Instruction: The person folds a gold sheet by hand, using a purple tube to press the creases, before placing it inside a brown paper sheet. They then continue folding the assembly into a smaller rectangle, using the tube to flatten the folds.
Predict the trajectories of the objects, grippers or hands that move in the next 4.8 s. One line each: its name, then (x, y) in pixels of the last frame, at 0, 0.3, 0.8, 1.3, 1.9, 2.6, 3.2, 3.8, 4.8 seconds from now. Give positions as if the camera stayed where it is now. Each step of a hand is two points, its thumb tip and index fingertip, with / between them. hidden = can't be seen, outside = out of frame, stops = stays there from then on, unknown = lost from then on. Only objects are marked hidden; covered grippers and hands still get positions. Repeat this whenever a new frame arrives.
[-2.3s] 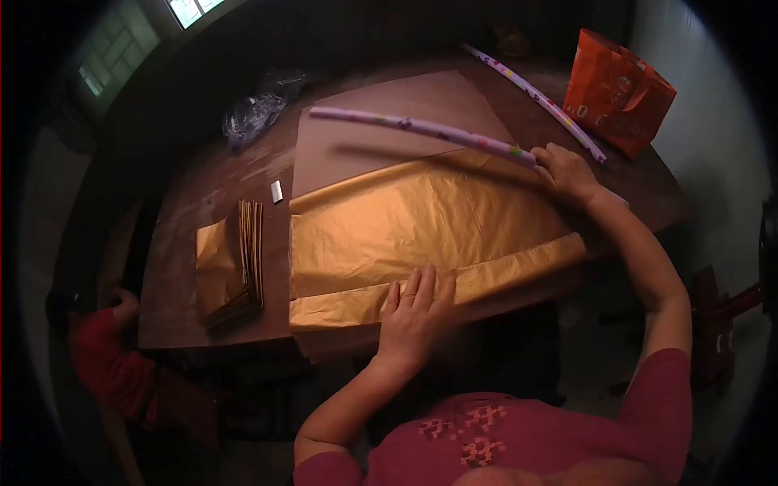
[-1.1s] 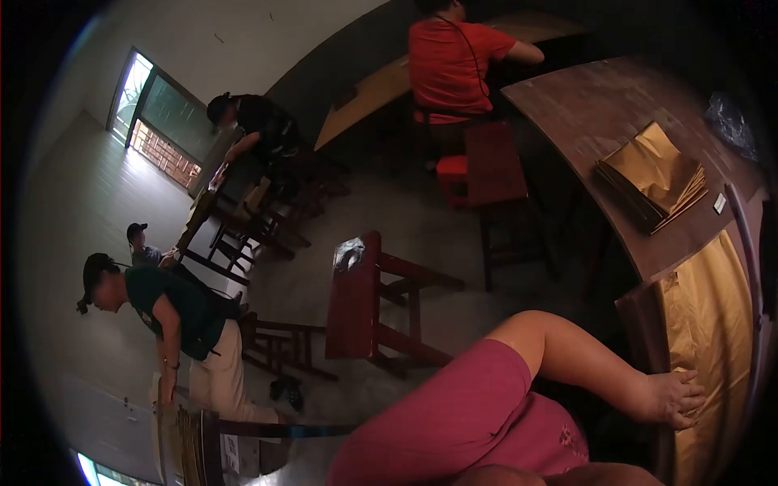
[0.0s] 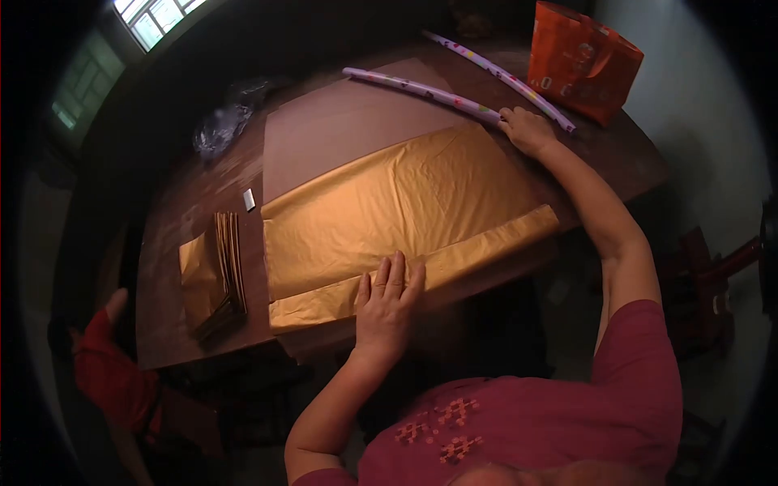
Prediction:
large gold paper sheet: (395, 221) (406, 227) (391, 222) (383, 227) (409, 223) (414, 228) (410, 222) (398, 230) (384, 232)
purple patterned tube: (468, 106) (441, 177) (463, 114) (427, 157) (505, 110) (529, 129) (511, 114) (451, 213) (533, 196)
left hand: (409, 298)/(419, 266) (409, 296)/(417, 267) (409, 296)/(416, 264) (407, 297)/(415, 267) (422, 326)/(407, 258) (423, 327)/(415, 261) (422, 324)/(421, 267) (423, 318)/(404, 261) (423, 328)/(398, 257)
right hand: (501, 124)/(503, 118) (500, 177)/(495, 168) (514, 136)/(512, 129) (493, 163)/(485, 152) (524, 129)/(525, 113) (535, 231)/(533, 207) (546, 139)/(553, 132) (489, 275)/(490, 235) (561, 266)/(561, 232)

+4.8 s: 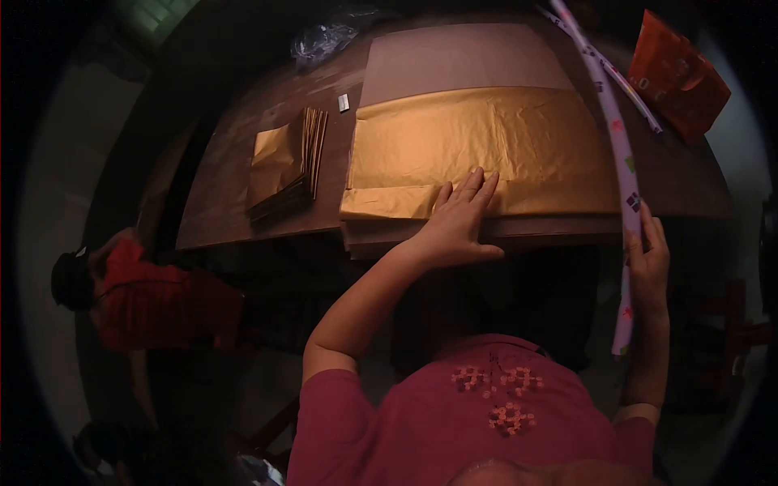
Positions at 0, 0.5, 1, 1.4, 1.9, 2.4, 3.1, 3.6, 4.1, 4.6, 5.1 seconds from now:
large gold paper sheet: (480, 148) (496, 148) (487, 149) (501, 148) (502, 144) (563, 138) (511, 147) (493, 136) (519, 129) (515, 113) (534, 142)
purple patterned tube: (622, 152) (487, 169) (481, 174) (412, 197) (355, 196) (518, 64) (625, 121) (620, 110) stops
left hand: (493, 251)/(489, 173) (510, 211)/(488, 184) (501, 212)/(478, 181) (428, 247)/(410, 213) (372, 274)/(359, 235) (549, 151)/(532, 84) (412, 217)/(415, 192) (407, 208)/(413, 199) (400, 179)/(408, 150) (379, 153)/(349, 109) (377, 169)/(381, 159)
right hand: (633, 229)/(638, 199) (514, 225)/(511, 200) (525, 188)/(536, 154) (529, 184)/(541, 152) (528, 178)/(541, 144) (511, 248)/(521, 177) (643, 168)/(651, 147) (565, 179)/(568, 153) (456, 176)/(460, 176) (522, 119)/(515, 111) (527, 168)/(529, 168)

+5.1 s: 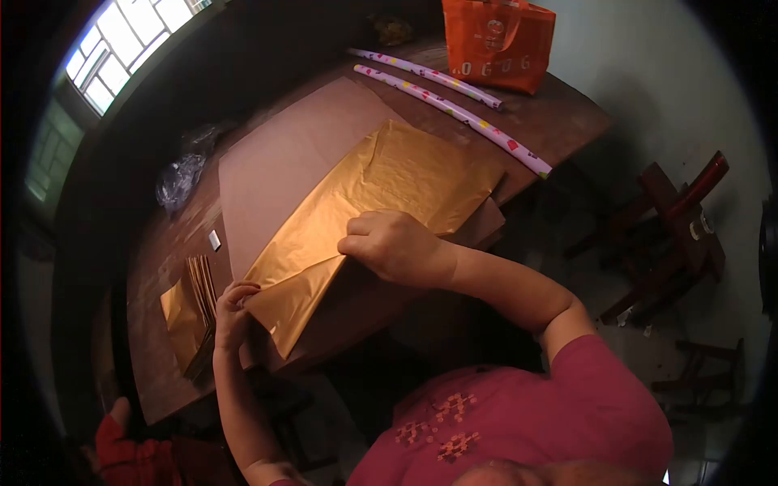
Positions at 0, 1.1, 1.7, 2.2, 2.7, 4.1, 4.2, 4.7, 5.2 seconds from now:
large gold paper sheet: (371, 209) (355, 230) (375, 225) (370, 229) (391, 232) (373, 232) (374, 230) (362, 232) (358, 227)
left hand: (257, 302)/(256, 292) (291, 330)/(293, 320) (352, 344)/(352, 339) (356, 343)/(356, 341) (359, 344)/(359, 344) (370, 340)/(369, 341) (371, 340)/(369, 341) (366, 345)/(364, 343) (359, 343)/(356, 345)
right hand: (359, 252)/(361, 251) (428, 236)/(416, 235) (452, 210)/(438, 207) (424, 228)/(435, 215) (466, 176)/(468, 159) (412, 196)/(418, 190) (414, 194)/(419, 188) (412, 187)/(417, 180) (427, 152)/(428, 152)

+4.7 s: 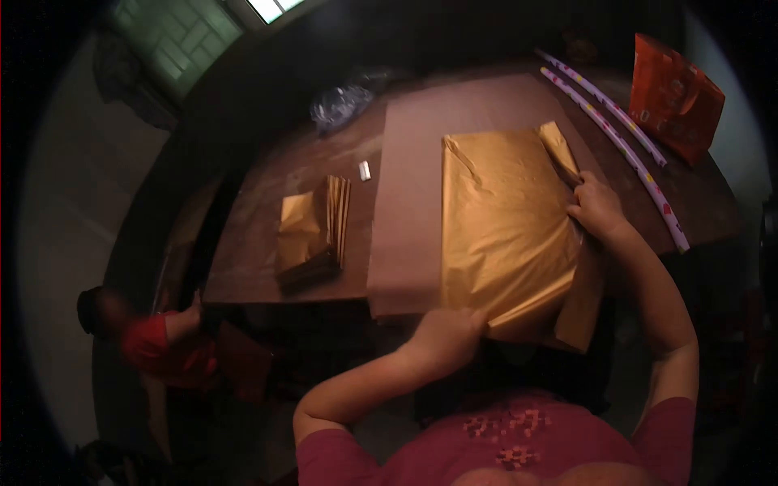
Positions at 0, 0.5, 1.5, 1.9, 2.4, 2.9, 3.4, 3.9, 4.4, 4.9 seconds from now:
large gold paper sheet: (517, 228) (515, 222) (528, 220) (527, 219) (527, 232) (529, 240) (533, 233) (531, 225) (522, 217) (524, 216)
left hand: (475, 330)/(474, 327) (471, 325)/(467, 325) (466, 309)/(464, 310) (475, 317)/(473, 317) (459, 344)/(451, 301) (430, 259)/(413, 233) (475, 189)/(462, 162) (479, 197)/(465, 170) (465, 181)/(451, 159) (462, 186)/(454, 163)
right hand: (571, 208)/(577, 203) (594, 182)/(595, 183) (587, 185)/(589, 157) (594, 181)/(591, 157) (590, 185)/(587, 170) (592, 183)/(587, 169) (596, 186)/(590, 173) (560, 139)/(572, 142) (570, 147)/(574, 146) (571, 147)/(574, 142)

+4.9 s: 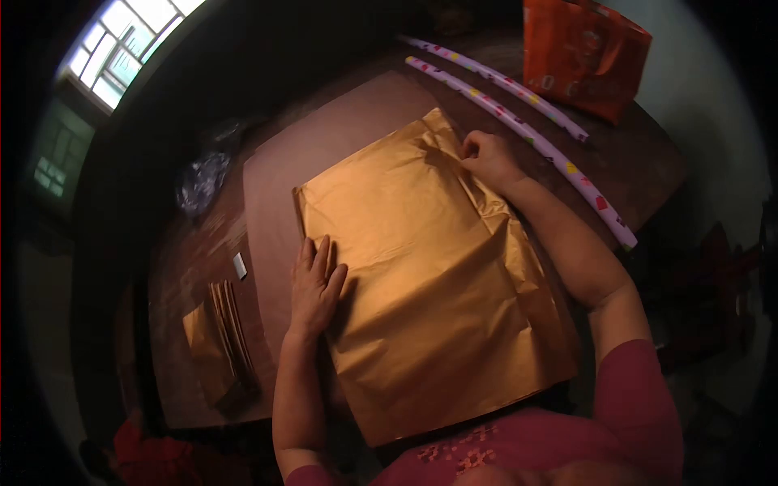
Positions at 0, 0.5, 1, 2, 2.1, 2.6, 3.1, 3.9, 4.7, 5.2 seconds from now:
large gold paper sheet: (425, 273) (433, 273) (433, 273) (438, 280) (444, 281) (447, 286) (428, 285) (408, 286) (418, 286) (413, 282)
purple patterned tube: (528, 132) (528, 132) (528, 132) (528, 132) (528, 132) (528, 132) (533, 134) (418, 222) (420, 204) (452, 107)
left hand: (342, 268)/(325, 238) (352, 272)/(329, 240) (349, 272)/(329, 241) (342, 273)/(320, 236) (356, 286)/(337, 242) (384, 307)/(373, 260) (384, 307)/(365, 260) stops
right hand: (463, 160)/(466, 152) (463, 156)/(469, 149) (466, 152)/(467, 144) (470, 157)/(466, 150) (470, 157)/(467, 151) (468, 141)/(467, 139) (545, 157)/(547, 133) (480, 238)/(444, 218) (478, 220)/(453, 199) (478, 126)/(467, 107)

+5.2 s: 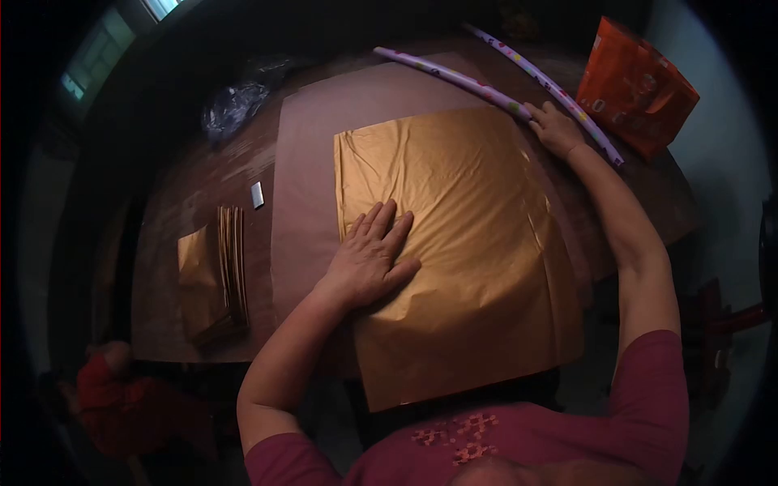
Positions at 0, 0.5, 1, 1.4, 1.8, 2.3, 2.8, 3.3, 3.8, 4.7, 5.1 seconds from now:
large gold paper sheet: (452, 243) (460, 263) (462, 269) (454, 268) (445, 283) (459, 284) (467, 288) (487, 268) (488, 278) (474, 271) (486, 266)
purple patterned tube: (504, 102) (470, 181) (468, 187) (455, 220) (484, 136) (495, 206) (498, 284) (527, 368) (614, 269) (612, 264) (595, 242)
left hand: (415, 261)/(404, 212) (403, 266)/(412, 216) (408, 332)/(410, 312) (401, 325)/(405, 305) (343, 344)/(351, 338) (362, 379)/(373, 372) (369, 381)/(377, 377) (372, 388)/(372, 373) (384, 380)/(397, 367) (391, 380)/(399, 368) (364, 390)/(372, 384)
right hand: (531, 124)/(525, 105) (529, 202)/(509, 179) (500, 203)/(494, 185) (513, 235)/(503, 213) (499, 162)/(489, 146) (532, 230)/(524, 210) (559, 309)/(553, 289) (574, 379)/(572, 361) (645, 311)/(646, 287) (639, 303)/(640, 277) (639, 287)/(640, 263)

